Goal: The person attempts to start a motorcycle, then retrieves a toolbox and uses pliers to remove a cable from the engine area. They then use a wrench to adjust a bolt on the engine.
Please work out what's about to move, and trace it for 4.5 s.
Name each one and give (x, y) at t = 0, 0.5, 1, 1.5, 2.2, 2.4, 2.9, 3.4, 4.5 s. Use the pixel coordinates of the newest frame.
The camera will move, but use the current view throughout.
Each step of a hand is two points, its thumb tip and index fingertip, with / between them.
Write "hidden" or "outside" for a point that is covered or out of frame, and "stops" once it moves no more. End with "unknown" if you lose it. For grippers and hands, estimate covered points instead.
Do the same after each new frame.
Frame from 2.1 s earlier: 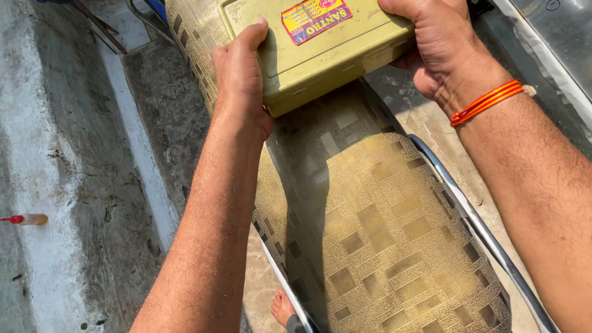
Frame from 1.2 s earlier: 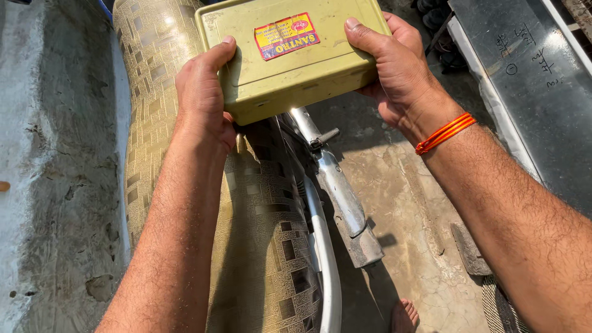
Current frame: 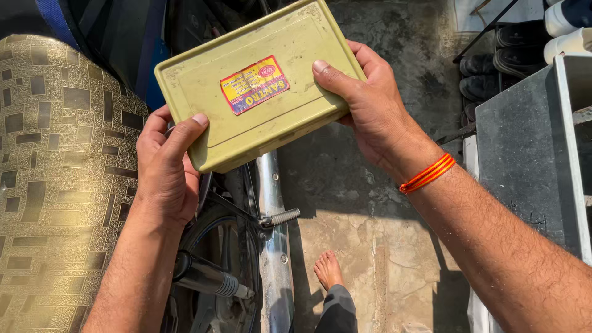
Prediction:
olive-green plastic toolbox: (266, 109) (352, 49) outside outside outside outside outside outside outside
olive-green toolbox lid with label: (259, 85) (317, 54) (320, 41) outside outside outside outside outside (301, 11)
left hand: (196, 120)/(188, 102) (299, 70)/(271, 64) (316, 32)/(288, 32) outside outside outside outside outside outside
right hand: (319, 65)/(323, 47) (398, 4)/outside outside outside outside outside outside outside outside

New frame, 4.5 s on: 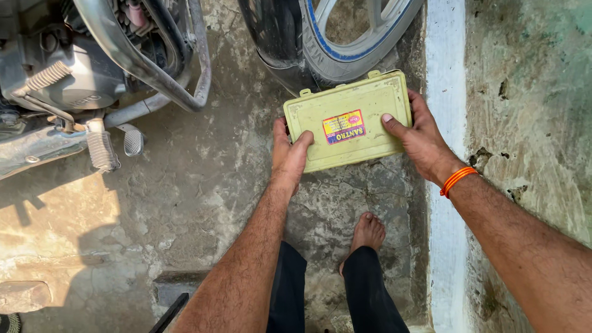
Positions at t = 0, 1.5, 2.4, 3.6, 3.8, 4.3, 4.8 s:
olive-green plastic toolbox: (348, 124) (315, 115) (329, 137) (337, 172) stops
olive-green toolbox lid with label: (347, 121) (341, 142) (382, 207) stops
pliers with cream handles: hidden (312, 113) (326, 131) (400, 136) (395, 122) (420, 80) (450, 21)
left hand: (308, 134)/(294, 117) (314, 145)/(300, 135) (310, 157)/(302, 141) (408, 117)/(385, 111) (407, 95)/(381, 97) (384, 20)/outside outside
right hand: (383, 118)/(395, 90) (370, 113)/(368, 119) (339, 145)/(332, 134) (388, 163)/(386, 141) (388, 147)/(379, 136) (418, 89)/(403, 97) (450, 38)/(436, 49)

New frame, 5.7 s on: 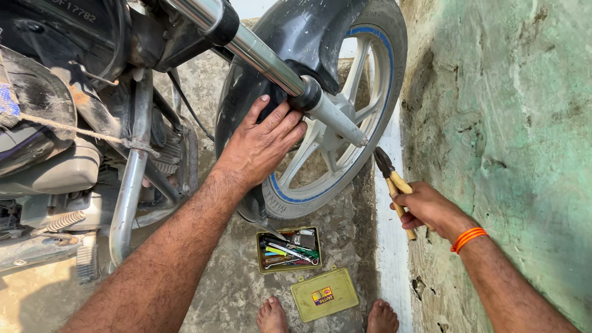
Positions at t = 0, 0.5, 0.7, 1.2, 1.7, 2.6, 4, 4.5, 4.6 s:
pliers with cream handles: (393, 185) (377, 169) (372, 171) (360, 203) (354, 223) (291, 181) (267, 203) (238, 179) (234, 177)
left hand: (286, 140)/(299, 124) (302, 127)/(314, 103) (295, 129)/(296, 116) (281, 116)/(301, 87) (250, 122)/(258, 89) (116, 53)/outside (140, 100)/(127, 91) (131, 79)/(121, 74) (131, 83)/(127, 79)
right hand: (393, 196)/(394, 200) (387, 184)/(389, 185) (383, 183)/(388, 185) (358, 209)/(357, 219) (352, 232)/(355, 241) (284, 200)/(285, 211) (267, 215)/(278, 219) (235, 190)/(244, 200) (234, 190)/(241, 197)

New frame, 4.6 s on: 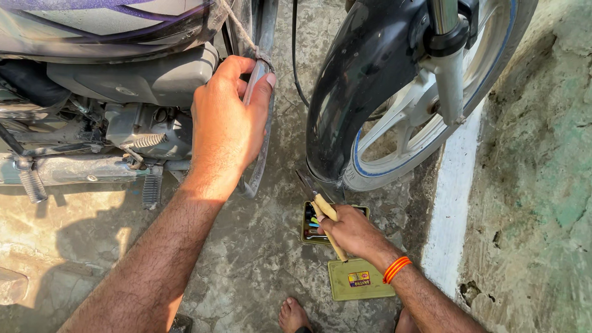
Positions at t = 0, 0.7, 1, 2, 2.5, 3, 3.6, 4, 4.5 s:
pliers with cream handles: (322, 207) (317, 192) (316, 189) (299, 128) (303, 167) (306, 198) (293, 196) (289, 176) (279, 180)
left hand: (268, 82)/(256, 75) (304, 85)/(291, 61) (315, 89)/(308, 62) (302, 56)/(316, 35) (263, 109)/(283, 46) (222, 140)/(246, 124) (257, 163)/(251, 121) (263, 126)/(220, 58) (234, 71)/(214, 20)
right hand: (322, 224)/(326, 233) (314, 201)/(309, 200) (310, 184)/(303, 187) (291, 134)/(285, 124) (294, 166)/(292, 162) (297, 204)/(297, 200) (286, 203)/(283, 199) (281, 186)/(272, 185) (271, 190)/(262, 189)

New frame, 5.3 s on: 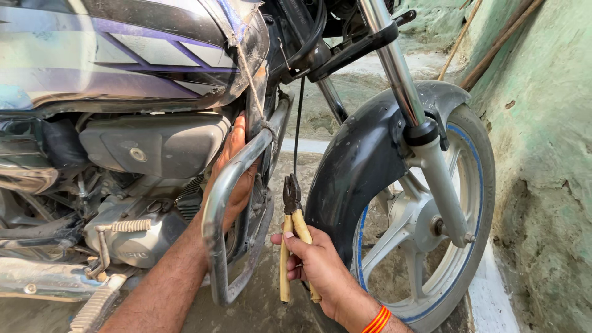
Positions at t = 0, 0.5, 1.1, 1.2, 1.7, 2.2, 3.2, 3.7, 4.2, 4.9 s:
pliers with cream handles: (294, 229) (281, 286) (308, 325) (309, 326) hidden hidden hidden (329, 322) (329, 322) outside
left hand: (259, 140)/(246, 112) (256, 150)/(241, 121) (263, 164)/(238, 143) (265, 163)/(241, 144) (259, 166)/(253, 153) (270, 144)/(259, 126) (285, 123)/(270, 117) (286, 121)/(270, 113) (289, 120)/(272, 111) (307, 114)/(289, 102)
right hand: (286, 233)/(273, 240) (270, 282)/(274, 269) (283, 305)/(286, 292) (284, 306)/(286, 292) (288, 303)/(288, 291) (288, 267)/(283, 251) (269, 122)/(279, 113) (295, 106)/(274, 111) (294, 104)/(270, 113) outside

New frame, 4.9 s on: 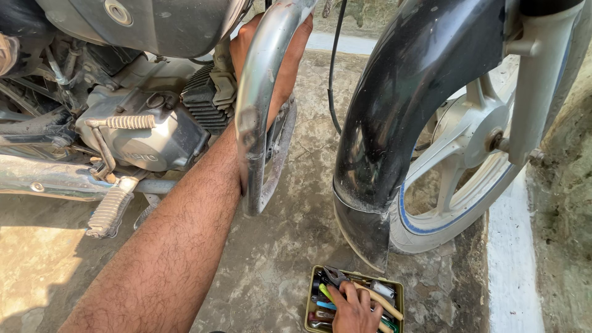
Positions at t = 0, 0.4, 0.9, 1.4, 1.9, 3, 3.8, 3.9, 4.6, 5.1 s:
olive-green plastic toolbox: (354, 302) (354, 302) (354, 302) (354, 302) (354, 302) (336, 267) (318, 240) (317, 239) (330, 241) (327, 242)
pliers with cream handles: (361, 294) (371, 316) (381, 320) hidden hidden (295, 230) stops
left hand: (311, 31)/(284, 13) (310, 55)/(283, 36) (309, 52)/(281, 34) (310, 58)/(283, 23) (249, 179)/(213, 137) (304, 279)/(289, 234) (274, 254)/(272, 247) (274, 255)/(273, 249) (283, 260)/(280, 245) (273, 253)/(276, 246)
right hand: (343, 302)/(331, 292) (334, 310)/(340, 313) (334, 316)/(327, 301) (308, 221)/(315, 188) (312, 236)/(310, 213) (340, 280)/(360, 239) outside outside (297, 246)/(287, 220) (288, 250)/(282, 231)

